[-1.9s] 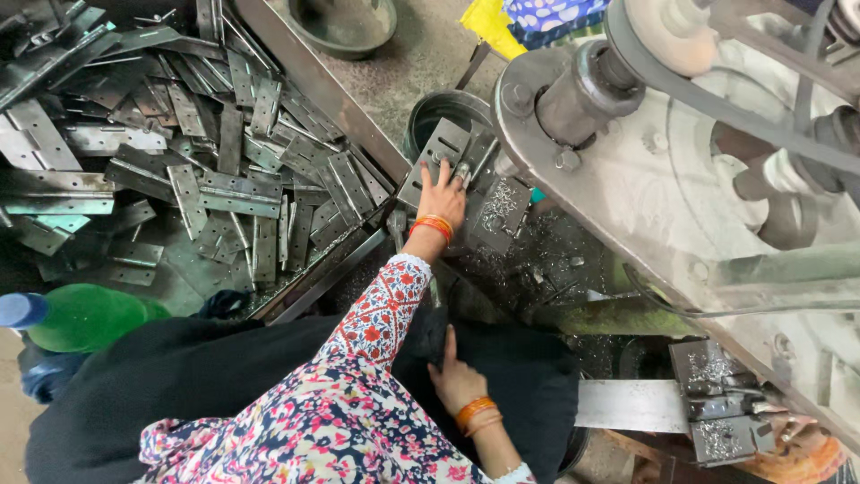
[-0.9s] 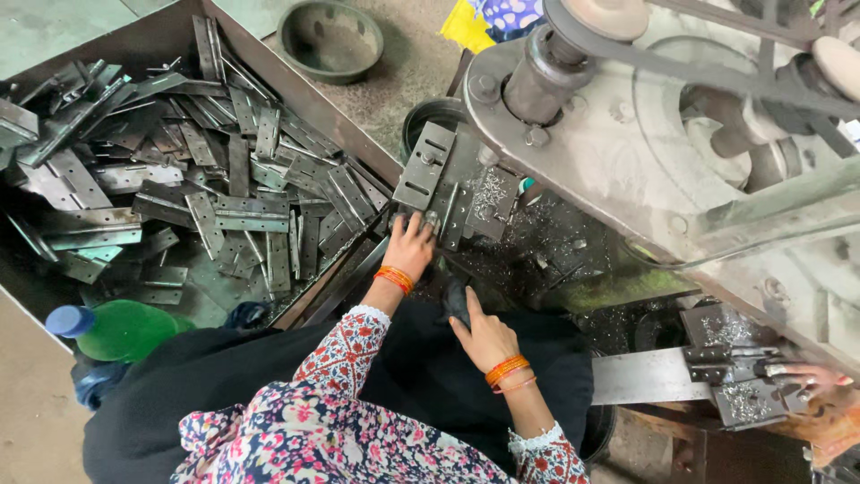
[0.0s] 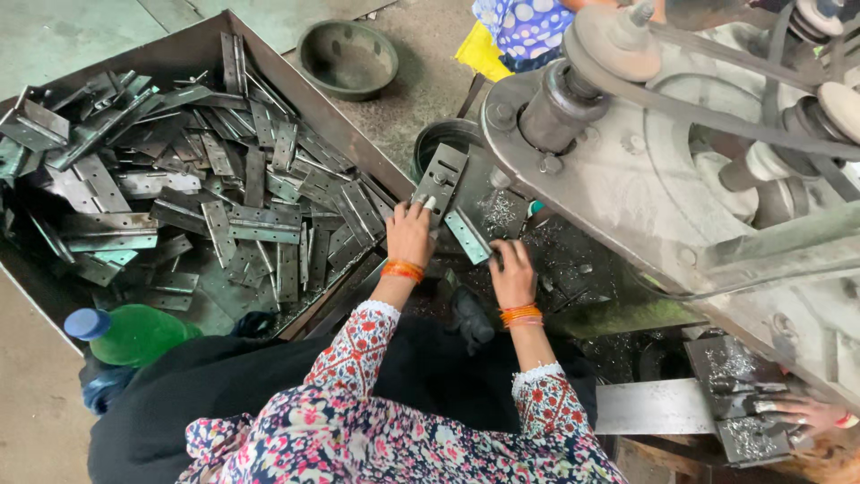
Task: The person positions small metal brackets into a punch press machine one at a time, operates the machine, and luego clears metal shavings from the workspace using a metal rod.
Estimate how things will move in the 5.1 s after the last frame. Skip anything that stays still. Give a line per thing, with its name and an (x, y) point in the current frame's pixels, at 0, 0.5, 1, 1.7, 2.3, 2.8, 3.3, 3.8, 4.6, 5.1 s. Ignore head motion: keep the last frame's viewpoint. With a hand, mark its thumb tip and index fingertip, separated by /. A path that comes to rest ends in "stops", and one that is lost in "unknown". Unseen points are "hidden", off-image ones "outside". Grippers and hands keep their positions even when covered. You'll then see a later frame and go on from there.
steel hinge with drilled holes: (466, 235) (458, 223) (465, 215) (463, 209) (461, 206) (464, 207) (463, 192) (467, 184) (469, 181) (472, 165)
machine lever with black wrapped grip: (472, 317) (472, 317) (461, 314) (466, 297) (460, 316) (449, 346) (453, 335) (461, 303) (446, 335) (448, 331)
left hand: (433, 235)/(430, 205) (443, 268)/(446, 246) (441, 242)/(445, 236) (445, 240)/(444, 235) (448, 238)/(448, 232) (448, 238)/(449, 231) (450, 225)/(450, 216) (454, 226)/(452, 215) (456, 222)/(454, 212) (461, 203)/(461, 187)
right hand: (496, 257)/(501, 242) (464, 272)/(459, 241) (458, 343)/(478, 305) (468, 307)/(485, 286) (453, 337)/(476, 307) (444, 368)/(468, 335) (448, 352)/(470, 322) (461, 328)/(479, 297) (440, 357)/(464, 323) (447, 351)/(467, 316)

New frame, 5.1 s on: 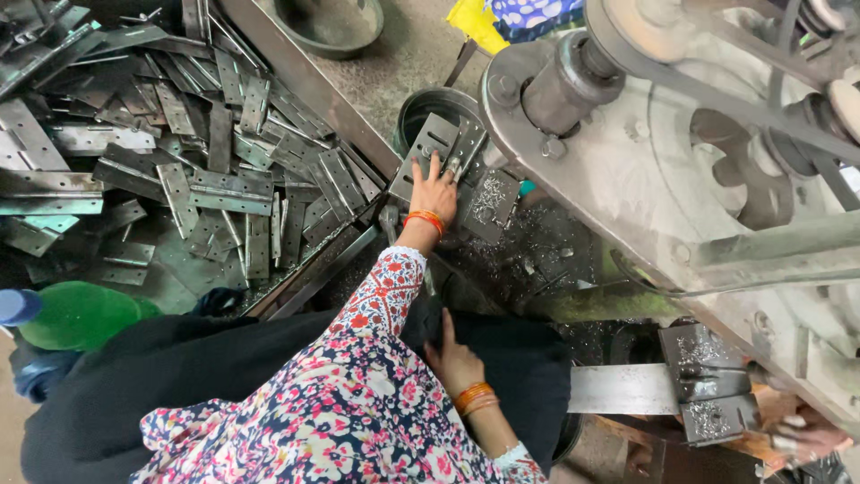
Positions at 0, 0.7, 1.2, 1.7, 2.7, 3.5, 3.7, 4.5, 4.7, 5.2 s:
steel hinge with drilled holes: (266, 242) (266, 242) (266, 242) (261, 241) (241, 243) (441, 208) (442, 197) (445, 192) stops
machine lever with black wrapped grip: (430, 321) (443, 310) (441, 312) (437, 310) (439, 311) (436, 303) (434, 300) (418, 332) (420, 327) (430, 303)
left hand: (453, 192)/(453, 175) (314, 241)/(300, 217) (275, 252)/(247, 239) (271, 261)/(256, 242) (247, 270)/(225, 252) (420, 221)/(417, 192) (422, 244)/(426, 220) (424, 232)/(428, 221) stops
right hand: (428, 343)/(450, 308) (444, 327)/(459, 300) (444, 326)/(457, 301) (441, 326)/(455, 300) (440, 326)/(453, 299) (434, 323)/(450, 290) (433, 322)/(450, 288) (411, 355)/(435, 315) (410, 349)/(437, 309) (423, 324)/(443, 293)

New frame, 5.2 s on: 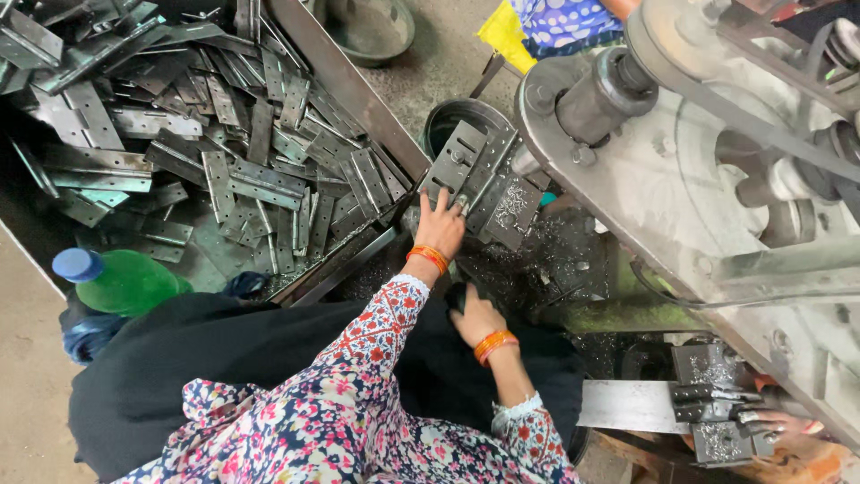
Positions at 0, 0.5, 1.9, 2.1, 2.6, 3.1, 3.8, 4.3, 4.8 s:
steel hinge with drilled holes: (481, 186) (482, 183) (488, 178) (490, 175) (494, 170) (498, 167) (500, 166) (489, 179) (468, 215)
machine lever with black wrapped grip: (458, 296) (451, 303) (454, 303) (461, 287) (453, 307) (446, 318) (441, 319) (457, 300) (456, 301)
left hand: (459, 224)/(457, 217) (464, 215)/(462, 207) (470, 213)/(471, 200) (470, 211)/(471, 199) (472, 207)/(474, 195) (477, 198)/(476, 188) (480, 194)/(478, 185) (466, 215)/(465, 202) (445, 247)/(449, 234)
right hand: (451, 315)/(471, 287) (444, 322)/(467, 288) (447, 317)/(473, 280) (455, 304)/(481, 267) (441, 322)/(470, 285) (438, 330)/(466, 296) (436, 329)/(461, 297) (448, 315)/(472, 283) (445, 314)/(471, 283)

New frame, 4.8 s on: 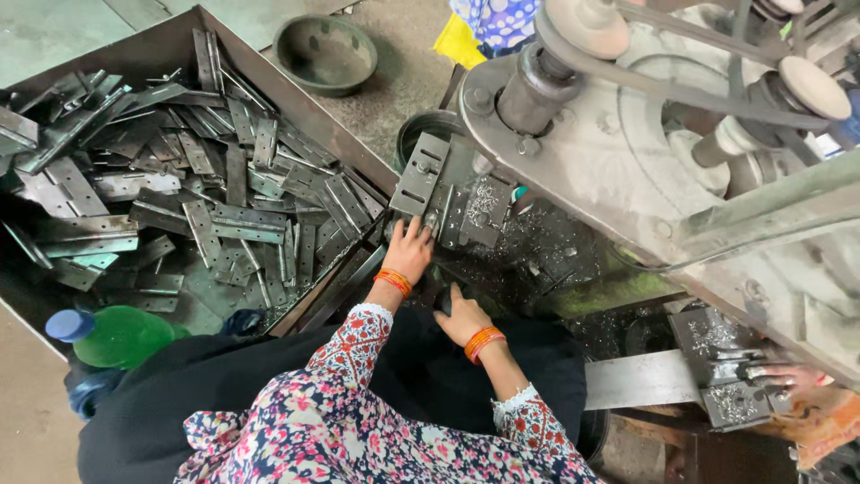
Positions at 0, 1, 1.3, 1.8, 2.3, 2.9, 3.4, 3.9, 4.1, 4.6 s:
steel hinge with drilled holes: (445, 215) (446, 211) (447, 206) (454, 200) (449, 190) (454, 180) (455, 171) (456, 160) (460, 157) (454, 163)
machine lever with black wrapped grip: (445, 300) (461, 312) (461, 312) (456, 287) (440, 318) (441, 317) (435, 321) (446, 287) (438, 314) (451, 299)
left hand: (428, 249)/(429, 237) (424, 207)/(417, 180) (437, 247)/(438, 224) (436, 223)/(440, 216) (439, 225)/(437, 215) (442, 212)/(440, 201) (448, 203)/(447, 194) (449, 202)/(446, 192) (451, 195)/(448, 186) (404, 218)/(403, 198)
right hand: (437, 314)/(459, 280) (472, 241)/(475, 227) (453, 252)/(455, 227) (446, 303)/(466, 271) (432, 331)/(454, 292) (433, 331)/(454, 292) (432, 331)/(450, 290) (443, 305)/(456, 270) (436, 326)/(452, 288) (440, 315)/(458, 280)

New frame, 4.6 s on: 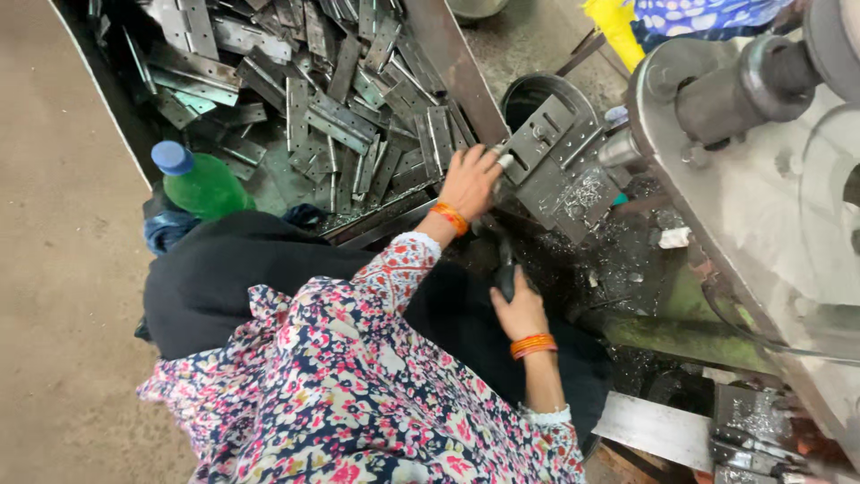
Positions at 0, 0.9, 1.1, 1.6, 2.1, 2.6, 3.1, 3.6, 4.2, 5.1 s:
steel hinge with drilled holes: (372, 172) (355, 164) (397, 139) (546, 178) (548, 178) (549, 171) (550, 164) (556, 157) (568, 139) (567, 141)
machine lever with black wrapped grip: (509, 281) (506, 276) (507, 273) (505, 274) (514, 265) (488, 289) (472, 297) (476, 292) (494, 278) (480, 283)
left hand: (494, 183)/(502, 162) (347, 168)/(328, 152) (397, 163)/(379, 137) (521, 233)/(532, 212) (510, 207)/(517, 196) (515, 202)/(515, 194) (526, 188)/(525, 178) (533, 183)/(533, 174) (541, 176)/(541, 163) (540, 174)/(537, 165)
right hand: (491, 292)/(520, 265) (493, 281)/(517, 257) (494, 278)/(519, 254) (495, 276)/(520, 252) (499, 271)/(527, 249) (476, 299)/(510, 264) (459, 308)/(495, 272) (465, 304)/(498, 267) (482, 292)/(511, 259) (469, 294)/(500, 263)

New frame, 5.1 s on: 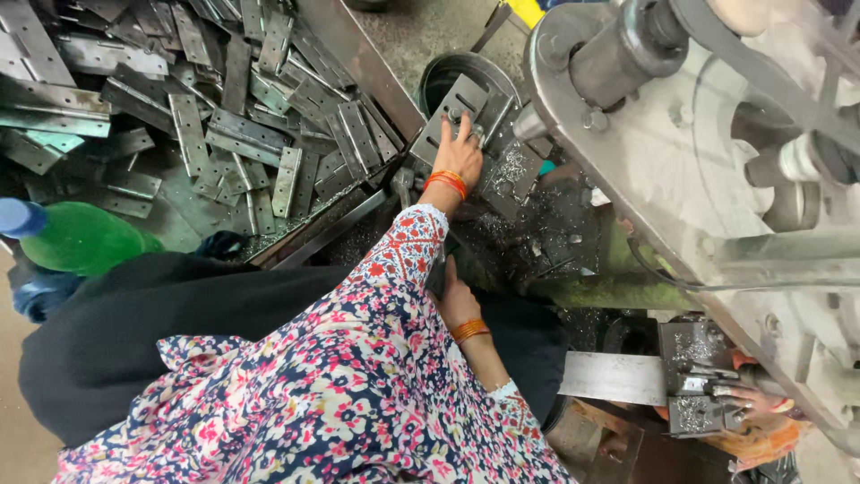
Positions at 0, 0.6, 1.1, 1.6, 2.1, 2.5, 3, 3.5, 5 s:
steel hinge with drilled holes: (494, 124) (472, 176) (482, 206) (477, 174) (477, 166) (482, 156) (480, 149) (490, 134) (487, 132)
machine lever with black wrapped grip: (437, 276) (454, 261) (471, 281) (471, 281) (458, 254) (438, 284) (430, 294) (442, 280) (446, 281)
left hand: (475, 159)/(471, 150) (447, 209)/(449, 196) (450, 192)/(449, 180) (448, 187)/(449, 156) (452, 193)/(455, 184) (457, 192)/(455, 183) (460, 182)/(460, 167) (471, 169)/(470, 161) (344, 184)/(335, 158)
right hand: (427, 289)/(453, 253) (445, 268)/(466, 239) (501, 223)/(522, 199) (472, 212)/(477, 186) (448, 267)/(474, 228) (428, 300)/(456, 256) (418, 308)/(443, 263) (434, 291)/(447, 258) (432, 291)/(441, 261)

